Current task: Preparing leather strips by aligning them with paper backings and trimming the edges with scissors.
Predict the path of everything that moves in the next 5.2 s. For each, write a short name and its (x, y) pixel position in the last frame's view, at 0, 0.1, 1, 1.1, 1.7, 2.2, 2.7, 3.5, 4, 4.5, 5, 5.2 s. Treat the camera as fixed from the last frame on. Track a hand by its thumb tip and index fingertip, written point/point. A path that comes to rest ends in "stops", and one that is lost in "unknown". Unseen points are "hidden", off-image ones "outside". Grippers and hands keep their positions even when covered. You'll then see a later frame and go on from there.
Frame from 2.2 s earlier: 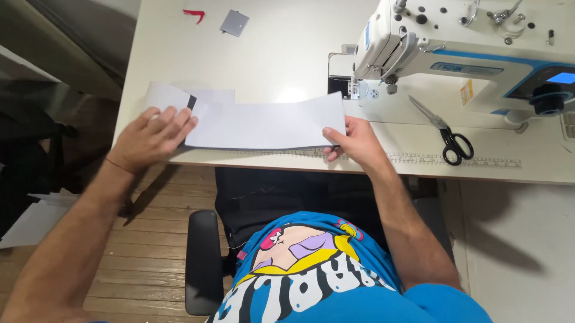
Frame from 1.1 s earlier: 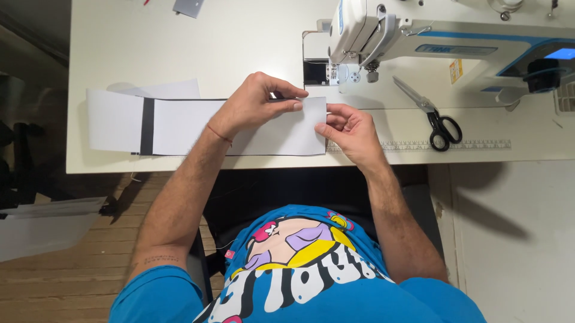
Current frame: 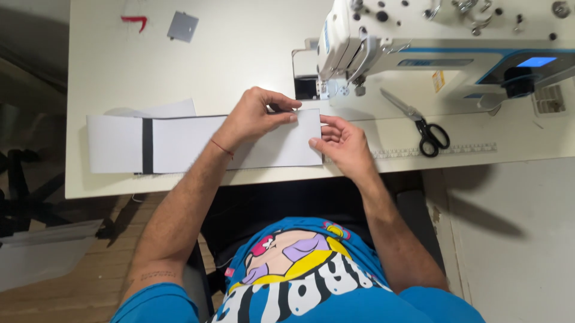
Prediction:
black and white leather strip: (205, 142) (208, 138) (219, 118) stops
left hand: (297, 120)/(300, 103) (299, 115)/(304, 97) (303, 95)/(297, 74) (303, 96)/(296, 75) (303, 94)/(296, 75) (301, 93)/(296, 74) (302, 93)/(297, 75) (307, 90)/(303, 79) (313, 91)/(306, 77) (311, 88)/(304, 81) stops
right hand: (310, 144)/(317, 118) (315, 139)/(329, 109) (318, 124)/(323, 115) (319, 124)/(323, 114) (318, 123)/(323, 113) (317, 124)/(322, 113) (316, 124)/(323, 114) (315, 131)/(322, 115) (345, 122)/(355, 103) (442, 114)/(472, 97) (458, 114)/(471, 103) (457, 112)/(466, 105)

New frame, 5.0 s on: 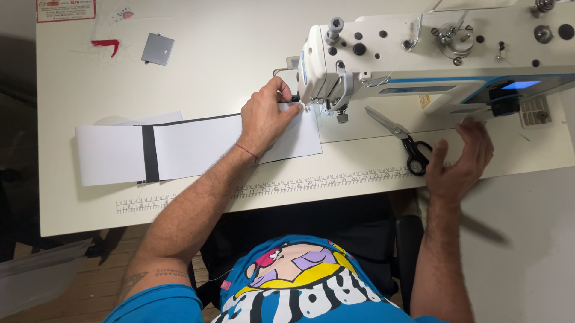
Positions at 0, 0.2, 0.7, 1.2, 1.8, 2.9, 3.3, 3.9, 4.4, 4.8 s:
black and white leather strip: (198, 147) (198, 147) (199, 145) (199, 137) (198, 119) (195, 103) (194, 96) (195, 91) stops
left hand: (297, 107)/(287, 100) (296, 109)/(287, 102) (298, 105)/(286, 99) (293, 99)/(285, 93) (293, 87)/(286, 78) (294, 70)/(281, 65) (293, 66)/(279, 60) (296, 65)/(281, 58) (296, 69)/(285, 63) (296, 66)/(281, 57)
right hand: (444, 139)/(457, 127) (443, 136)/(453, 127) (441, 139)/(464, 127) (441, 138)/(463, 127) (441, 137)/(461, 126) (442, 138)/(461, 127) (443, 138)/(460, 128) (445, 134)/(447, 136) (444, 136)/(453, 134) (445, 138)/(456, 132)

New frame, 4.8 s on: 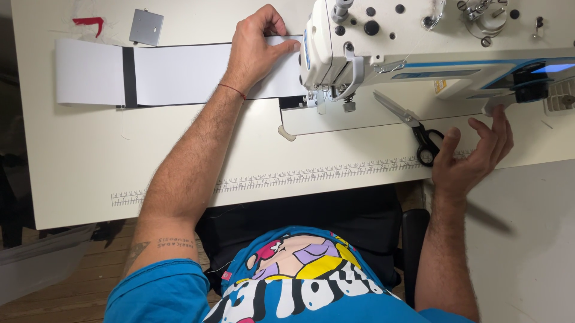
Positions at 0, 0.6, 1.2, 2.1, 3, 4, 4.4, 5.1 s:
black and white leather strip: (185, 74) (180, 79) (169, 98) (162, 120) (161, 130) (163, 139) (176, 155) (199, 170)
black-handled scissors: (418, 128) (418, 128) (412, 132) (297, 195) (297, 129) (316, 174) (353, 167) (414, 159)
left hand: (296, 47)/(280, 37) (290, 38)/(274, 31) (265, 36)/(250, 33) (236, 33)/(232, 25) (237, 39)/(231, 41) (238, 73)/(230, 46) (175, 161)/(138, 156) (305, 236)/(307, 226)
right hand: (458, 129)/(470, 122) (458, 130)/(470, 125) (424, 164)/(433, 151) (318, 248)/(311, 233) (318, 135)/(305, 162) (309, 210)/(316, 207) (373, 193)/(371, 190) (395, 168)/(401, 150)

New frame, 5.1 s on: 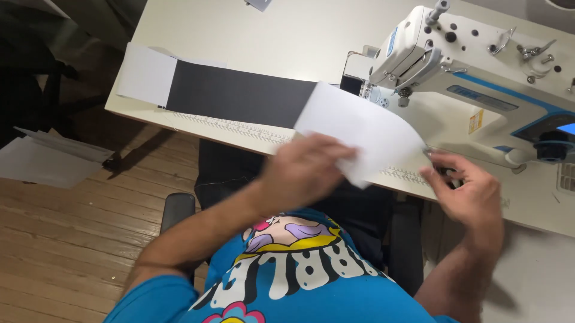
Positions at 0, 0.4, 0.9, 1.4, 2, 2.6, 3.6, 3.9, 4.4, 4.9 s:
black and white leather strip: (270, 100) (307, 118) (310, 128) (312, 121) (317, 106) (318, 103) stops
left hand: (347, 168)/(356, 153) (348, 138)/(354, 127) (344, 154)/(357, 134) (351, 150)/(364, 121) (356, 133)/(368, 103) (356, 131)/(369, 102) (359, 131)/(370, 106) (360, 132)/(371, 108) (361, 132)/(373, 107) (363, 127)/(375, 102)
right hand: (422, 169)/(431, 158) (487, 166)/(489, 164) (522, 169)/(549, 170) (346, 165)/(362, 128) (352, 146)/(369, 110) (353, 142)/(369, 108) (352, 141)/(372, 107) (357, 143)/(377, 111) (476, 162)/(502, 153) (473, 164)/(487, 161)

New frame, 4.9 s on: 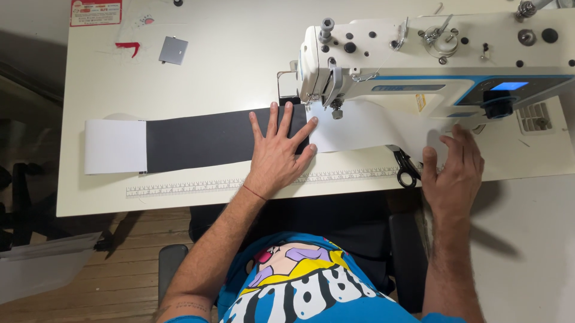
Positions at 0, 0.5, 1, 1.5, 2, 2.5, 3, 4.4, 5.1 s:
black and white leather strip: (265, 135) (264, 135) (262, 130) (261, 121) (260, 115) (258, 112) (258, 109) (254, 101) (250, 97)
left hand: (314, 146)/(317, 118) (314, 148)/(317, 120) (319, 168)/(318, 137) (320, 167)/(317, 130) (318, 165)/(316, 126) (317, 165)/(317, 123) (318, 164)/(316, 120) (290, 104)/(295, 94) (289, 98)/(302, 81)
right hand: (428, 149)/(442, 139) (373, 157)/(393, 132) (308, 176)/(326, 136) (308, 172)/(326, 131) (309, 171)/(326, 130) (414, 158)/(425, 131) (305, 165)/(326, 121) (432, 151)/(456, 121) (433, 159)/(453, 129)

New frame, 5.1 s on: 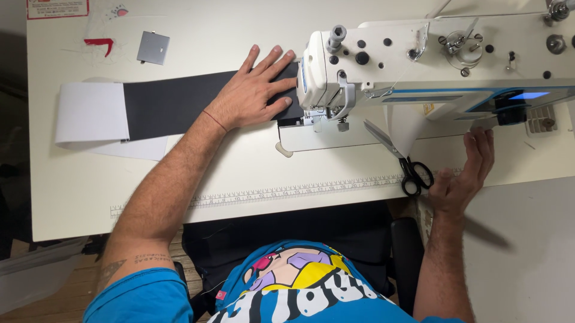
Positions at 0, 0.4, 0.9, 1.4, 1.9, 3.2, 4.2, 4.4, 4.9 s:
right hand: (448, 170)/(468, 136) (452, 166)/(460, 139) (452, 155)/(446, 148) (451, 158)/(447, 151) (447, 155)/(442, 150) (459, 149)/(442, 160) (458, 153)/(449, 153) stops

